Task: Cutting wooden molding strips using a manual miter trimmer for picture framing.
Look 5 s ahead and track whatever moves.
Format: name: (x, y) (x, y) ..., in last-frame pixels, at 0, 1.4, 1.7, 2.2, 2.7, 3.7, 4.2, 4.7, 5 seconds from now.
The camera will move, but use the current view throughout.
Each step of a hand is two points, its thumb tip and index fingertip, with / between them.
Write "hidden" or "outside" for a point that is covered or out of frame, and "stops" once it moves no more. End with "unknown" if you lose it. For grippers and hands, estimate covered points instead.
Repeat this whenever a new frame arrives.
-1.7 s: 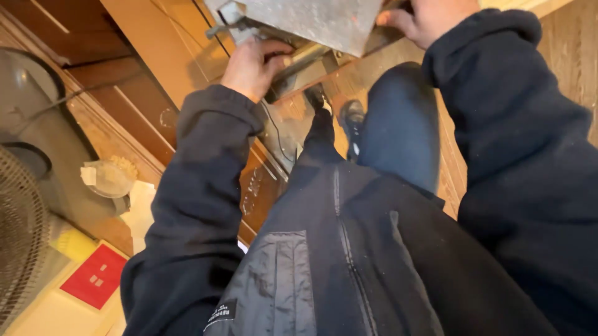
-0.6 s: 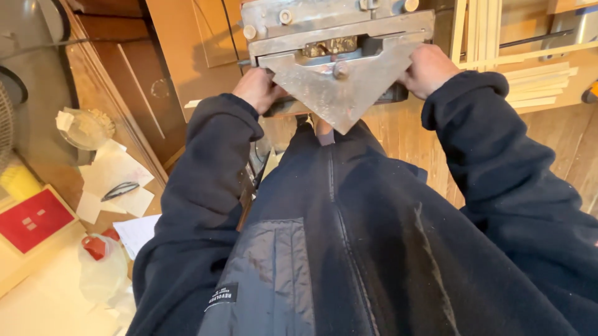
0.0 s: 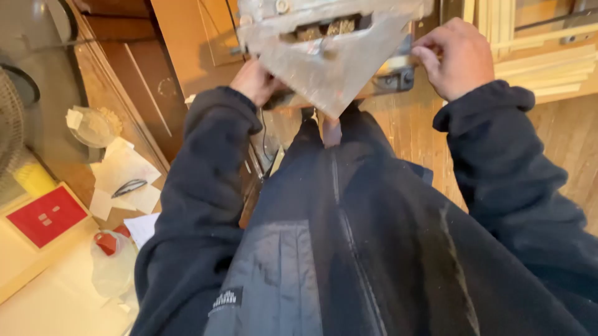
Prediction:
short mitered wooden molding strip: (292, 82) (298, 80) (301, 78) (298, 77) (293, 86) (262, 97) stops
short pale wooden molding strip: hidden (311, 85) (309, 83) (294, 84) hidden hidden hidden hidden hidden
left hand: (287, 75)/(289, 59) (290, 81)/(291, 75) (289, 80)/(290, 74) (288, 81)/(289, 75) (293, 81)/(293, 75) (201, 106)/(193, 94) (207, 102)/(203, 94) (205, 102)/(203, 95) (193, 106)/(189, 101)
right hand: (414, 54)/(420, 52) (325, 86)/(335, 94) (362, 95)/(365, 88) (295, 128)/(299, 90) (295, 124)/(300, 79) (294, 133)/(297, 92) (296, 133)/(301, 93) (294, 132)/(298, 90) (292, 130)/(298, 88)

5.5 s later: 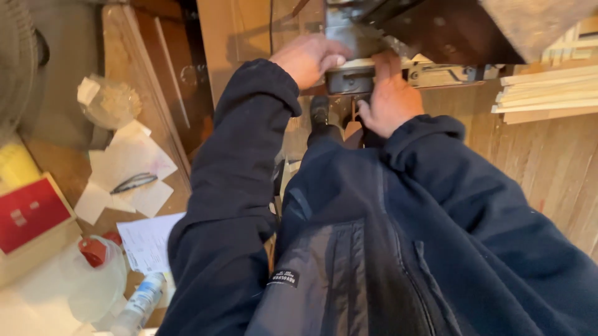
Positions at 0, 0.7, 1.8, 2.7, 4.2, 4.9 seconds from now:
short mitered wooden molding strip: (360, 63) (353, 60) stops
left hand: (338, 51)/(344, 42) (343, 64)/(354, 55) (325, 60)/(337, 56) (330, 57)/(341, 51) (321, 62)/(335, 55) (322, 62)/(337, 55)
right hand: (360, 103)/(379, 58) (352, 93)/(368, 47) (346, 92)/(371, 46) stops

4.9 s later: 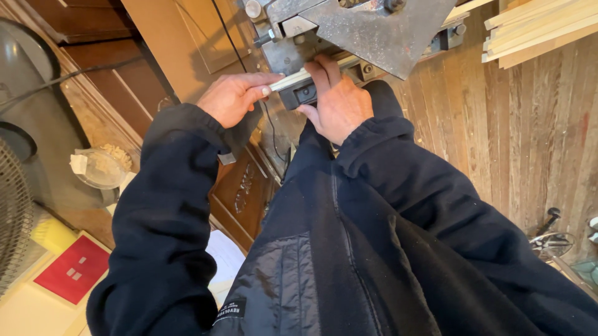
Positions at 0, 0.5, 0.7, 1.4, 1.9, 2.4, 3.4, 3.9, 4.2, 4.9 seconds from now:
short mitered wooden molding strip: (294, 79) (292, 80) (293, 77) (244, 102) (211, 162) (288, 167) (372, 104) (444, 50) (450, 50) (477, 94)
long wooden molding strip: (469, 6) (469, 6) (469, 6) (469, 6) (469, 6) (469, 6) (469, 6) (469, 6) (469, 6) outside
short pale wooden molding strip: (349, 63) (346, 64) (347, 61) (306, 79) (352, 84) (318, 173) (411, 157) (515, 35) (523, 14) hidden
left hand: (265, 91)/(280, 78) (264, 89)/(279, 77) (265, 91)/(279, 77) (211, 118)/(225, 104) (205, 179)/(219, 171) (266, 212)/(251, 191) (417, 149)/(420, 136) (459, 112)/(464, 85) (450, 107)/(455, 83) (441, 131)/(441, 116)
right hand: (300, 111)/(312, 64) (301, 111)/(311, 64) (299, 111)/(310, 63) (307, 111)/(308, 69) (328, 101)/(323, 91) (323, 180)/(320, 169) (417, 174)/(407, 150) (471, 68)/(471, 58) (480, 27)/(478, 32) outside

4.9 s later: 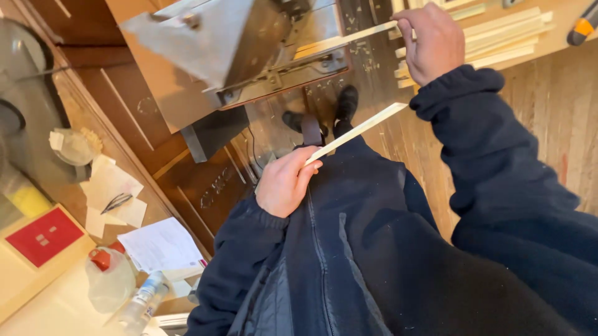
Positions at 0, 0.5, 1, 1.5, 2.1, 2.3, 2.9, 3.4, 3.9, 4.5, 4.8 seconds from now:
short mitered wooden molding strip: (348, 136) (318, 158) (337, 166) (337, 152) (354, 70) (355, 71) (351, 69) (345, 77) (341, 76) (349, 71) (348, 69)
long wooden molding strip: (383, 27) (376, 23) (378, 45) (378, 58) (401, 54) (403, 54) (396, 51) (399, 54) (386, 48) (383, 52) (390, 49)
left hand: (317, 163)/(318, 150) (300, 174)/(300, 167) (306, 171)/(310, 160) (315, 162)/(320, 145) (332, 84)/(328, 73) (331, 84)/(327, 78) (331, 81)/(327, 69) (334, 85)/(322, 65) (341, 83)/(322, 70) (349, 83)/(333, 72) (349, 81)/(332, 75)
right hand: (407, 25)/(401, 22) (371, 26)/(365, 19) (367, 36)/(360, 33) (347, 55)/(357, 50) (372, 63)/(365, 58) (377, 64)/(370, 61) (367, 61)/(370, 59) (369, 64)/(369, 61) (348, 62)/(365, 72) (348, 61)/(365, 72) (354, 60)/(379, 70)

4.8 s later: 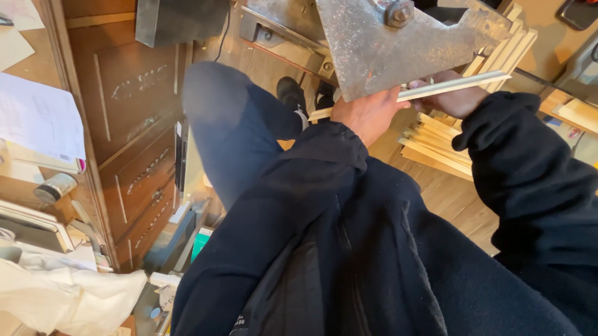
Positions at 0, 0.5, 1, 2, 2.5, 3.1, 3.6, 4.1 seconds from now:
left hand: (407, 105)/(394, 86) (412, 110)/(394, 83) (414, 111)/(392, 85) (417, 110)/(395, 79) (417, 111)/(396, 79) (417, 106)/(395, 81) (416, 103)/(396, 74) (409, 106)/(397, 66)
right hand: (410, 85)/(418, 108) (410, 87)/(419, 111) (411, 86)/(425, 112) (412, 85)/(423, 108) (413, 85)/(427, 110) (414, 81)/(425, 105) (415, 81)/(410, 94) (419, 87)/(415, 88)

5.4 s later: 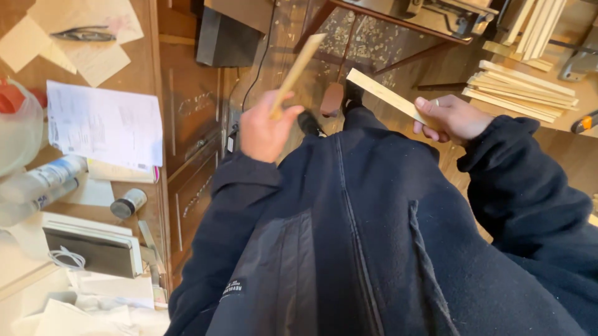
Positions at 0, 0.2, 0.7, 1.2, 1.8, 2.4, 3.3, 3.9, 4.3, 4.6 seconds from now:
short mitered wooden molding strip: (296, 73) (299, 79) (253, 81) (248, 87) (248, 85) (386, 107) (509, 6) outside stops
long wooden molding strip: (411, 109) (376, 124) (354, 150) (355, 152) (355, 141) (457, 79) (525, 21) (536, 14) (552, 7) (531, 24)
left hand: (300, 109)/(287, 94) (306, 125)/(298, 92) (276, 124)/(281, 121) (287, 138)/(287, 121) (283, 123)/(289, 110) (360, 105)/(367, 94) (478, 13)/outside outside outside (481, 11)/outside
right hand: (419, 99)/(419, 132) (387, 116)/(389, 148) (358, 140)/(365, 170) (360, 141)/(367, 169) (365, 134)/(364, 165) (465, 79)/(461, 95) (498, 4)/(501, 27) (500, 7)/(501, 26) outside/(516, 13) (493, 16)/(507, 38)

